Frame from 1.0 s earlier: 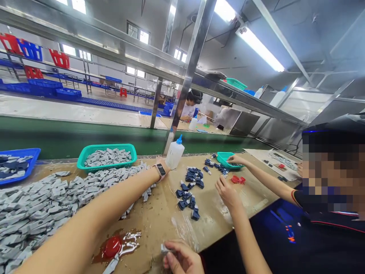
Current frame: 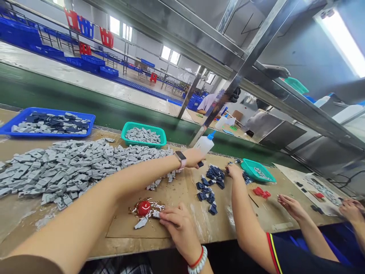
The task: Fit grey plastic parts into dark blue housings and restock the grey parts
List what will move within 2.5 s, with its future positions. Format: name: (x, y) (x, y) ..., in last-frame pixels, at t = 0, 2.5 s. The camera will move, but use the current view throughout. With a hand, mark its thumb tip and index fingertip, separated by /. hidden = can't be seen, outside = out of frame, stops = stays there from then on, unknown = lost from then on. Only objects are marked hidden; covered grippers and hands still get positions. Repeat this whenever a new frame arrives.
small grey plastic part: (156, 215) (184, 227)
left hand: (205, 164)/(207, 158) (204, 184)/(203, 178)
right hand: (162, 218)/(157, 217) (181, 234)/(182, 222)

